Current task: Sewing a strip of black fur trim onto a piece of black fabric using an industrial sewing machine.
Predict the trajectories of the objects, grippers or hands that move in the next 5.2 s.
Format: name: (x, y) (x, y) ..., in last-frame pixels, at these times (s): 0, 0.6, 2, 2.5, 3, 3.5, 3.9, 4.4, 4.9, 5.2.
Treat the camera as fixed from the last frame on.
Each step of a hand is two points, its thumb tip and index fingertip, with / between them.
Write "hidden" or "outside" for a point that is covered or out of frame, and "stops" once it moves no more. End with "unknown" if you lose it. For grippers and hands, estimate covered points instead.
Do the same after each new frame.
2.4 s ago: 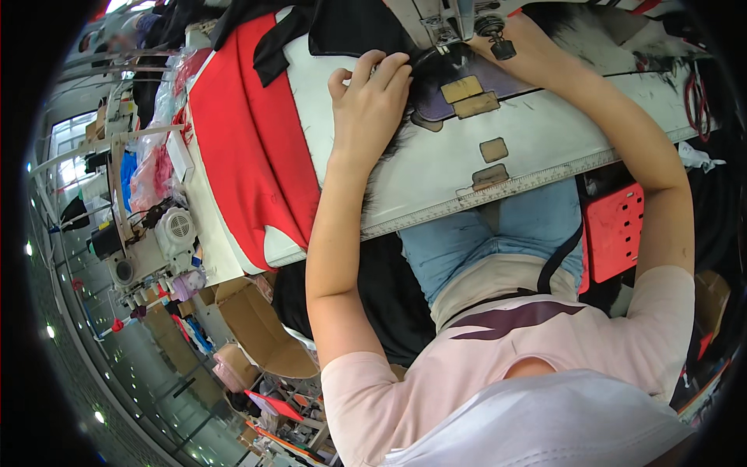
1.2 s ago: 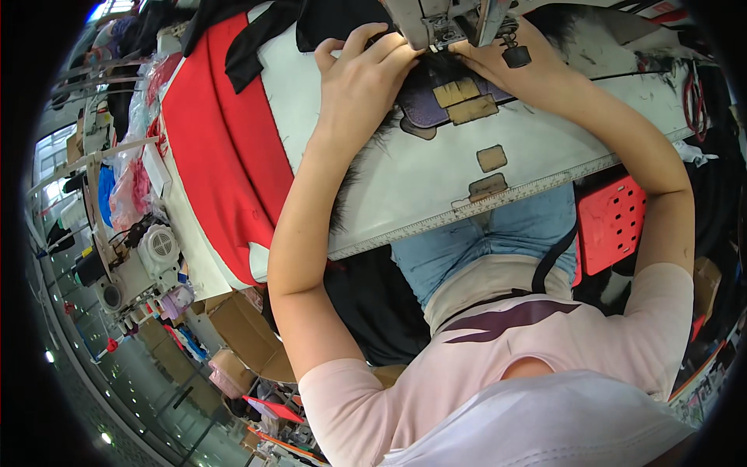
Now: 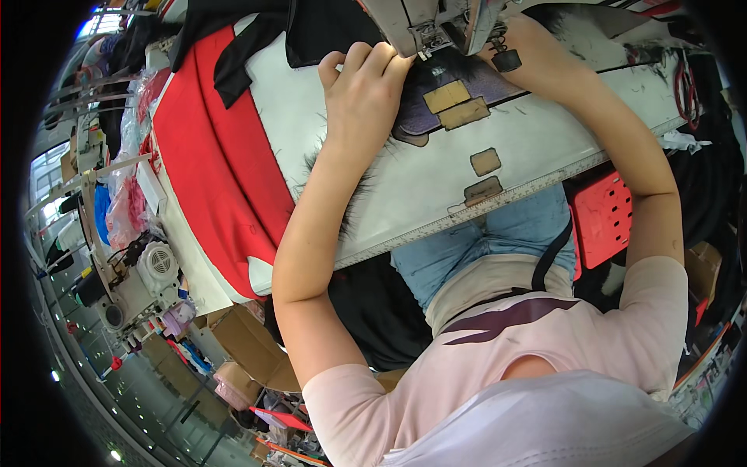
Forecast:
black fabric piece: (324, 26) (324, 25) (325, 26) (322, 10) (319, 15) (305, 22) (317, 20) (325, 25) (327, 22) (331, 22)
black fur trim strip: (432, 70) (432, 69) (433, 71) (398, 74) (389, 71) (395, 73) (422, 66) (435, 70) (433, 73) (433, 76)
left hand: (404, 67)/(403, 66) (402, 66)/(406, 64) (403, 66)/(406, 67) (361, 70)/(370, 47) (351, 66)/(366, 47) (362, 73)/(376, 57) (391, 67)/(394, 59) (408, 80)/(410, 67) (409, 72)/(411, 61) (412, 74)/(414, 67)
right hand: (490, 61)/(489, 56) (459, 53)/(470, 49) (464, 54)/(459, 47) (450, 50)/(464, 42) (446, 40)/(445, 27) (445, 47)/(447, 30) (464, 44)/(469, 38) (485, 56)/(460, 42) (471, 68)/(448, 55) (455, 62)/(456, 56)

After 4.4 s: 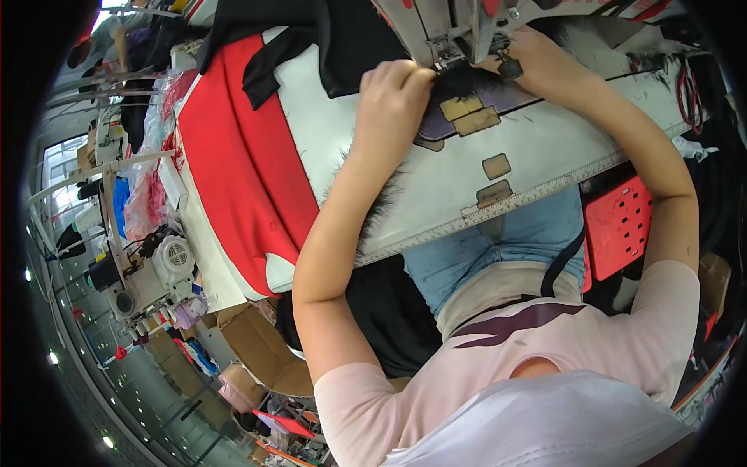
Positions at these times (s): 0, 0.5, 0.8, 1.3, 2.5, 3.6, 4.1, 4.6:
black fabric piece: (353, 35) (354, 32) (358, 32) (355, 32) (355, 33) (359, 38) (362, 25) (370, 33)
left hand: (428, 89)/(429, 78) (428, 82)/(430, 72) (431, 84)/(433, 77) (431, 76)/(427, 77) (428, 80)/(428, 81) (407, 101)/(410, 85) (403, 83)/(410, 73) (438, 91)/(442, 77)
right hand: (499, 68)/(476, 55) (486, 79)/(464, 66) (471, 73)/(472, 68) (474, 68)/(478, 59) (479, 75)/(487, 65) (473, 72)/(476, 54) (485, 68)/(492, 54) (535, 72)/(523, 56)

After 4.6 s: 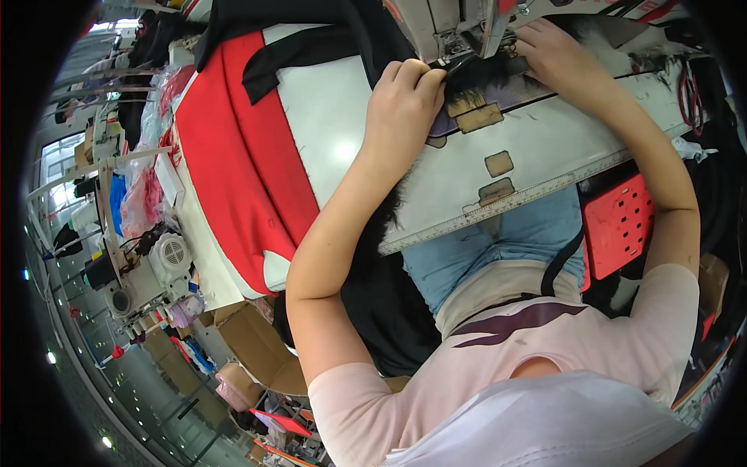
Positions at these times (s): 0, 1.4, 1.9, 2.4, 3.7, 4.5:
black fur trim strip: (465, 82) (457, 82) (453, 81) (452, 80) (459, 82) (448, 91)
left hand: (439, 88)/(443, 74) (435, 84)/(436, 74) (428, 82)/(428, 74) (419, 79)/(420, 77) (425, 88)/(430, 77) (435, 86)/(438, 77)
right hand: (536, 70)/(524, 54) (479, 82)/(471, 60) (468, 65)/(473, 57) (476, 73)/(479, 59) (502, 70)/(515, 63) (497, 85)/(460, 74)

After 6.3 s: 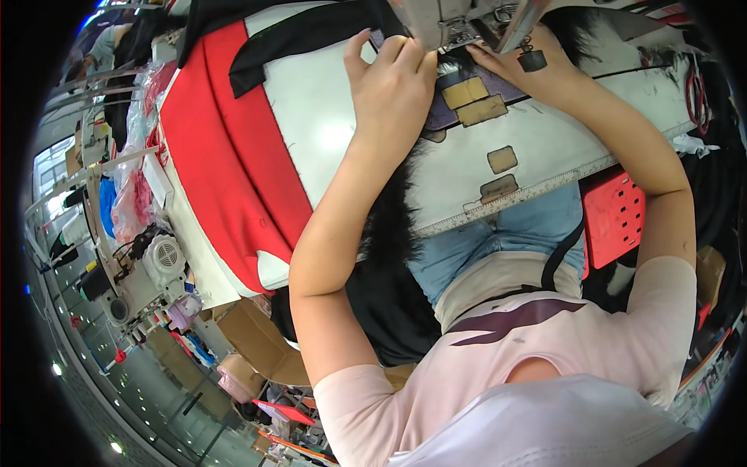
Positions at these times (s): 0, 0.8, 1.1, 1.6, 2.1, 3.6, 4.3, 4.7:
black fabric piece: (373, 12) outside (387, 33) (394, 44) (366, 16) (389, 46) (394, 53) (392, 51)
black fur trim strip: (453, 64) (450, 52) (464, 89) (480, 91) (521, 70) (487, 102) (518, 74) (507, 139)
left hand: (426, 62)/(429, 62) (413, 52)/(413, 53) (413, 113)/(421, 95) (357, 117)/(362, 98) (453, 93)/(463, 73) (403, 108)/(402, 96) (417, 126)/(424, 111) (406, 123)/(413, 110)
right hand: (474, 49)/(478, 35) (474, 40)/(475, 25) (512, 93)/(508, 84) (523, 167)/(514, 152) (473, 126)/(464, 110) (502, 159)/(528, 152) (472, 130)/(446, 111) (466, 116)/(437, 100)

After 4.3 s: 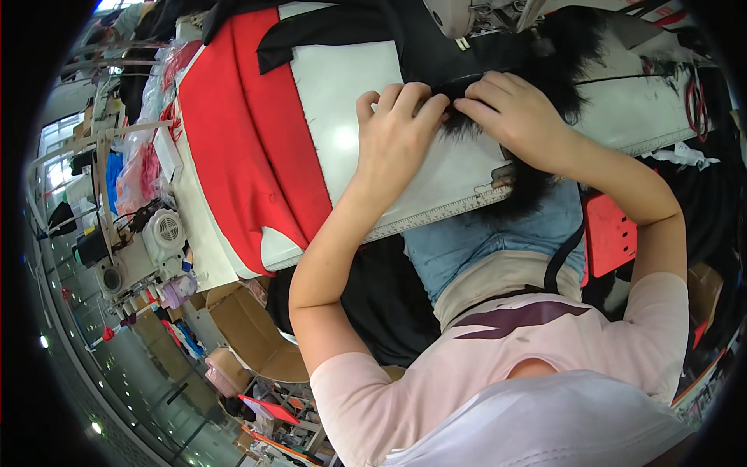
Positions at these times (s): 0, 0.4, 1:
black fur trim strip: (531, 72) (518, 130) (514, 135)

